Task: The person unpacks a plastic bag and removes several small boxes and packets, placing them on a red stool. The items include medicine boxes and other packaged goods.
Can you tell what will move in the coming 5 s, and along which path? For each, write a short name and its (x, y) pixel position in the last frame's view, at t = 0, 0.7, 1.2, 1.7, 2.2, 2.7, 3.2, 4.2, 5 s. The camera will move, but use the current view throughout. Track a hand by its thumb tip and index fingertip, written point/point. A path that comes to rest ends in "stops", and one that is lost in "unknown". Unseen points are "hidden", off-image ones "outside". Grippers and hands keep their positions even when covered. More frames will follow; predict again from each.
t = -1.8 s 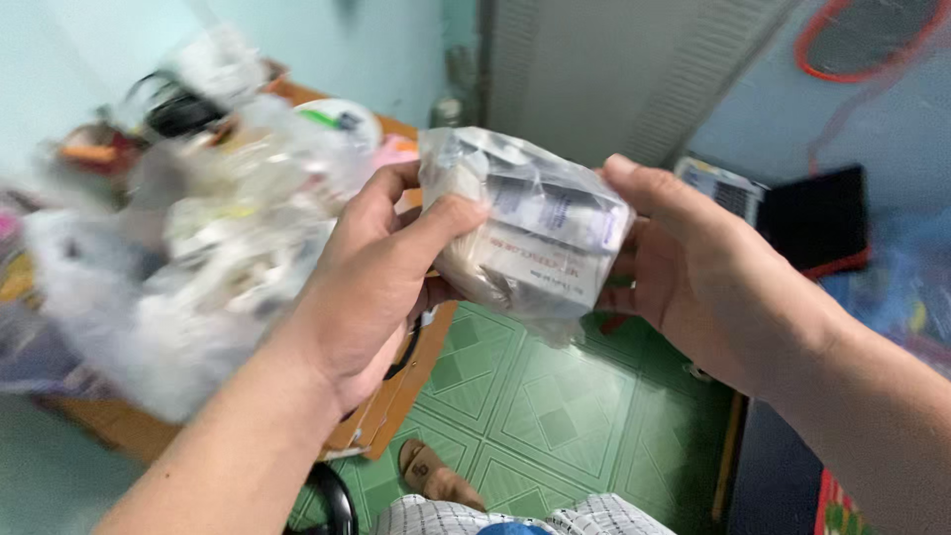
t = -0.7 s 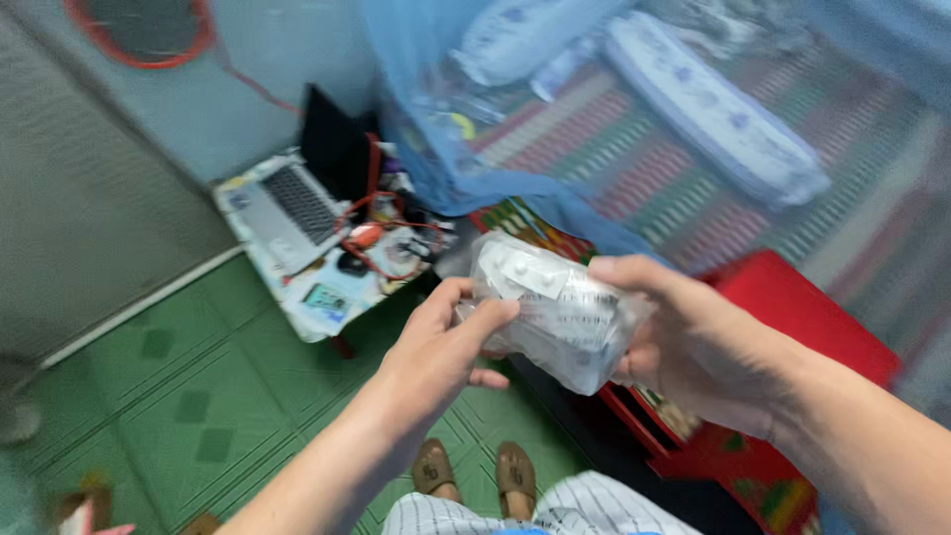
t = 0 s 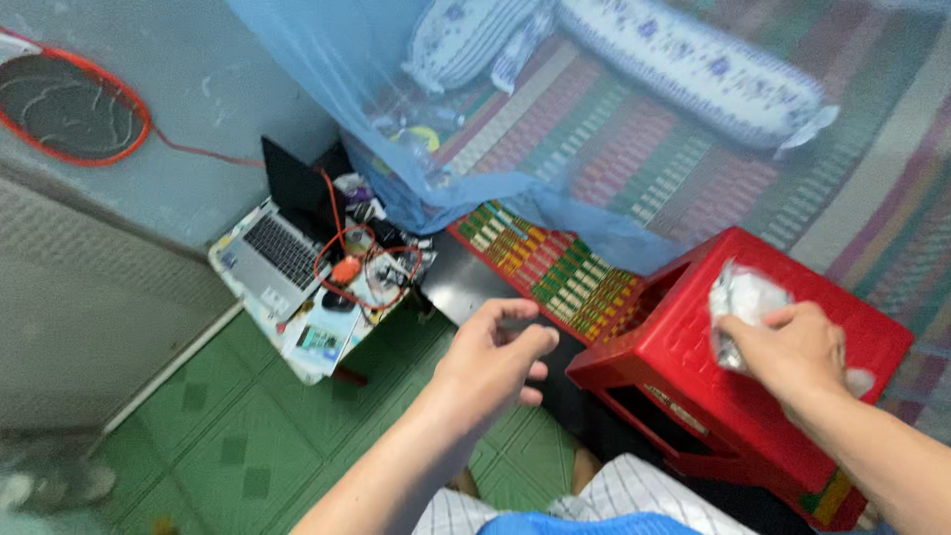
small clear packet of medicine boxes: (747, 315) (726, 312) (774, 336) stops
red and white Vigentin box: outside outside outside outside outside outside hidden outside (720, 313)
left hand: (554, 335)/(537, 310) (558, 295)/(541, 274) outside/(390, 492) outside outside outside unknown
right hand: (722, 326)/(770, 324) (708, 330)/(763, 281) (504, 474)/(505, 449) outside outside outside unknown

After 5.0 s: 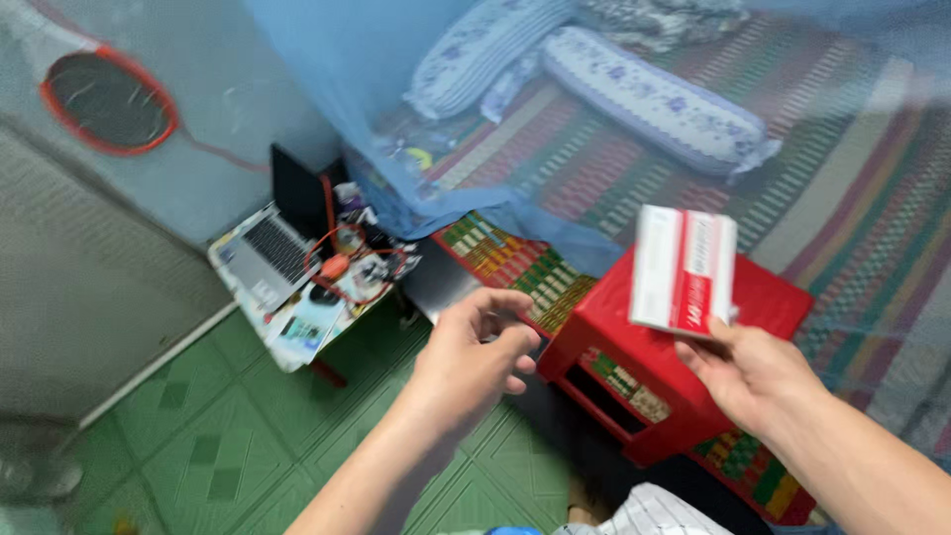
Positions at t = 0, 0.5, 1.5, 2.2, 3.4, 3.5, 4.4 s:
red and white Vigentin box: (684, 272) (714, 328) hidden hidden hidden hidden hidden
left hand: (528, 337)/(530, 308) (632, 270)/(635, 260) (313, 458)/(328, 428) unknown
right hand: (710, 315)/(695, 310) (734, 357)/(725, 358) (371, 417)/(361, 412) unknown

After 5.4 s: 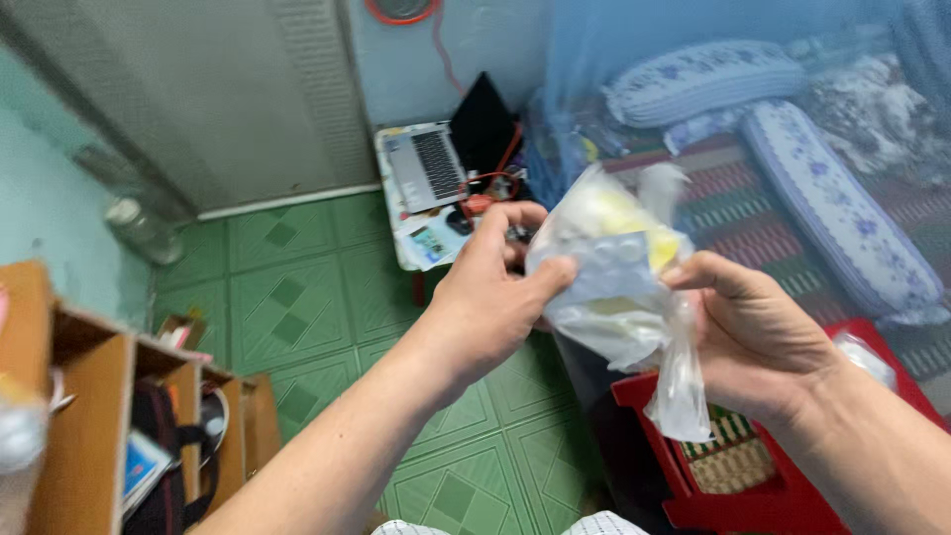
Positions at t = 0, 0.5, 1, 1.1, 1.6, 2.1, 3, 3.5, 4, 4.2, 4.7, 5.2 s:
red and white Vigentin box: hidden (940, 283) (940, 283) (940, 283) (940, 283) (940, 283) (877, 341) (903, 331) outside stops
clear bag of blister packs with yellow item: (612, 275) (938, 180) (934, 248) (918, 250) (881, 248) (875, 240) (924, 236) stops
left hand: (569, 267)/(547, 229) (757, 263)/(738, 228) (790, 255)/(777, 249) (780, 256)/(767, 248) (753, 261)/(736, 253) (750, 259)/(735, 253) (749, 265)/(738, 261) (747, 278)/(735, 271) (704, 266)/(714, 250) (676, 270)/(694, 253) (454, 333)/(461, 329) outside
right hand: (667, 272)/(608, 252) (849, 245)/(800, 251) (918, 276)/(903, 283) (915, 270)/(897, 276) (879, 265)/(860, 269) (863, 273)/(864, 277) (811, 349)/(909, 353) (885, 336)/outside (805, 238)/(795, 233) (718, 244)/(703, 247) (475, 338)/(469, 347) outside/(85, 529)

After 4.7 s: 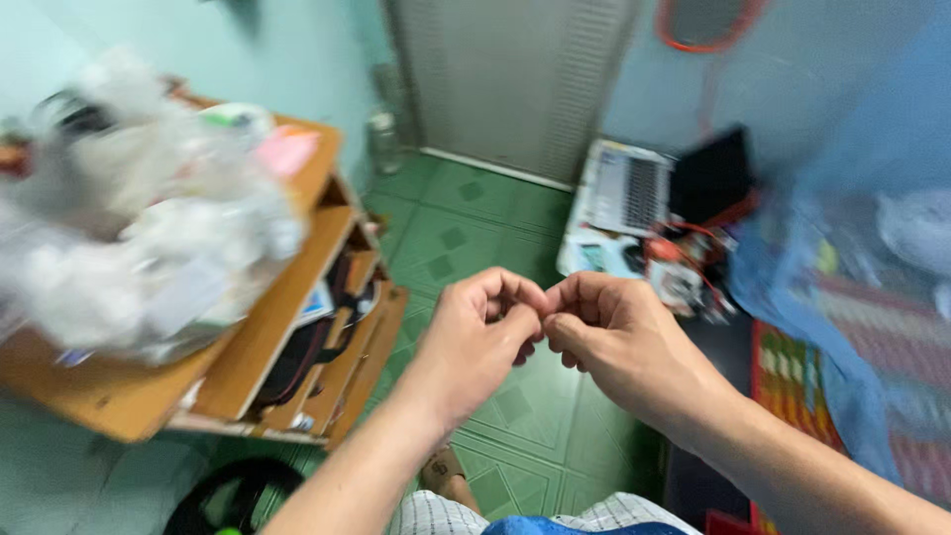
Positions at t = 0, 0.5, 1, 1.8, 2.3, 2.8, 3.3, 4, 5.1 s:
white plastic bundle with orange contents: (186, 238) (186, 238) (186, 263) (94, 213) (121, 83) (571, 181) (914, 345) outside outside
left hand: (536, 308)/(543, 310) (197, 316)/(205, 297) (108, 265)/(67, 244) (148, 253)/(105, 270) (78, 117)/(109, 119) (538, 176)/(515, 200) (901, 342)/(813, 321) outside outside
right hand: (550, 323)/(541, 329) (241, 271)/(247, 277) (178, 278)/(165, 253) (112, 167)/(143, 161) (155, 78)/(159, 90) (577, 187)/(565, 194) outside/(899, 352) outside outside

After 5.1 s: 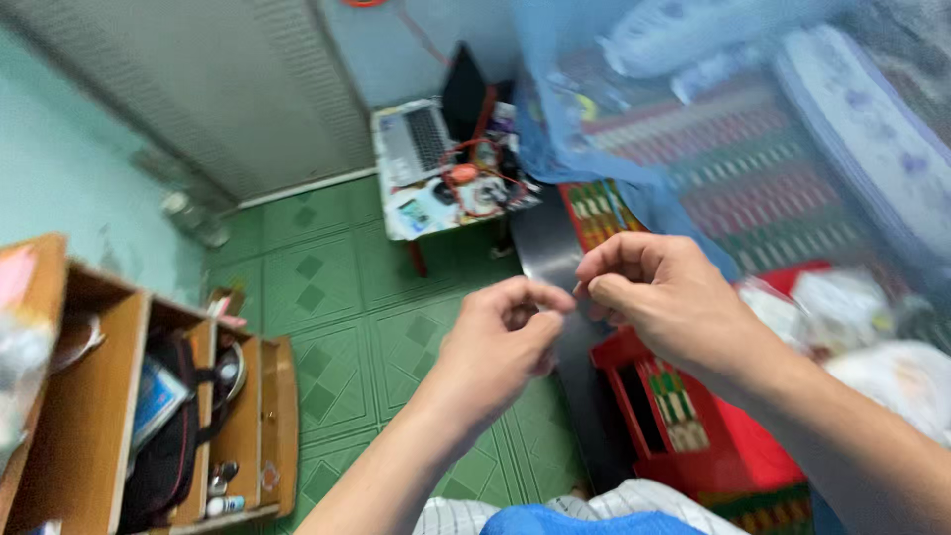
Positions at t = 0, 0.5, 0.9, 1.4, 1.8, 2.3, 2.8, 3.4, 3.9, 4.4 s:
knotted white plastic bundle with pink contents: outside outside outside outside outside outside outside outside (375, 252) (625, 235)
large translucent plastic bag: (18, 379) (18, 379) (18, 379) (18, 379) outside outside outside stops
left hand: (558, 320)/(570, 314) outside outside outside outside outside outside outside (384, 271)/(375, 223) (591, 260)/(587, 234)
right hand: (594, 287)/(582, 284) outside outside outside outside outside outside (37, 332)/(65, 290) (440, 294)/(443, 297) (632, 289)/(625, 298)

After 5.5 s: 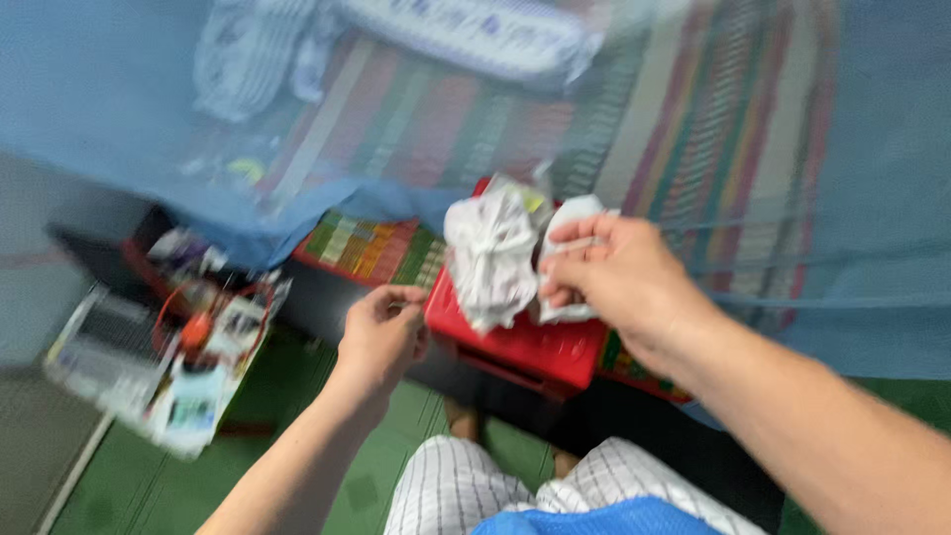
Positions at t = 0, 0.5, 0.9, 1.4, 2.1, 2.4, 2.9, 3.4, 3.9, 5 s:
clear bag with red-striped box and pills: outside outside outside outside outside outside hidden hidden outside (496, 323)
left hand: (420, 307)/(425, 297) (316, 400)/(341, 383) outside outside unknown
right hand: (551, 265)/(550, 240) (347, 303)/(383, 345) outside outside outside outside unknown

